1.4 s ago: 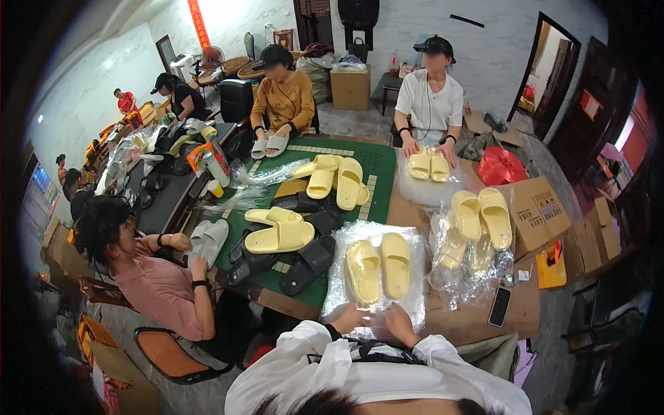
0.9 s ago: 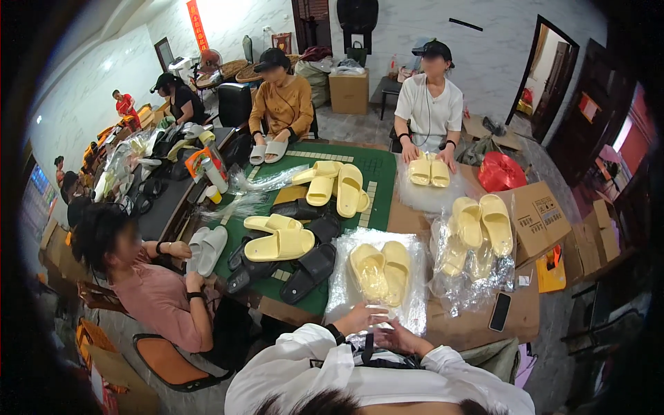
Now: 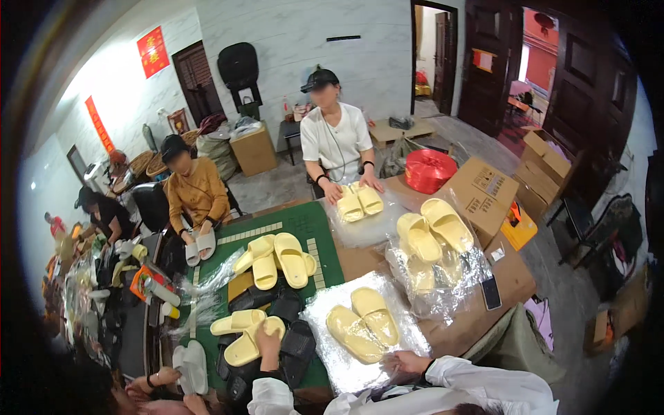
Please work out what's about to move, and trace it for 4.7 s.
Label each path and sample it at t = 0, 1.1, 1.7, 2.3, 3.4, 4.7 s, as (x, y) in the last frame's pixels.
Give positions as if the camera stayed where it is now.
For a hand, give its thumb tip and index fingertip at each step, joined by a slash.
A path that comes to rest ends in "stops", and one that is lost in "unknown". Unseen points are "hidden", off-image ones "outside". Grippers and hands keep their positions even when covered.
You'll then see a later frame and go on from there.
pair of yellow slippers in a clear plastic bag: (363, 325) (363, 326) (360, 326) (421, 346) (372, 335) (364, 329)
pair of unwrapped yellow slippers: (252, 338) (257, 343) (259, 337) (303, 352) (293, 346) (265, 330)
left hand: (278, 330)/(263, 320) (263, 332)/(257, 332) (248, 329)/(246, 329) (299, 340)/(290, 336) (293, 335)/(283, 332) (265, 326)/(250, 327)
right hand: (391, 354)/(383, 358) (389, 360)/(381, 365) (389, 353)/(385, 360) (437, 355)/(450, 327) (386, 353)/(377, 340) (382, 366)/(379, 355)

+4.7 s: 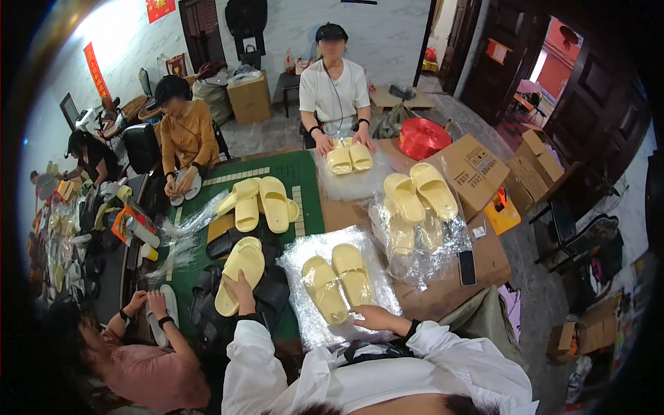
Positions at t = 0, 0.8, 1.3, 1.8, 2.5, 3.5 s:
left hand: (240, 271)/(225, 272) (295, 295)/(281, 284) (333, 319)/(308, 309) (330, 322)/(332, 322) (328, 334)/(341, 323) (331, 335)/(345, 325)
right hand: (353, 323)/(351, 311) (373, 305)/(387, 296) (373, 300)/(376, 302) (377, 305)/(374, 307) (471, 236)/(490, 240) (444, 242)/(445, 244)

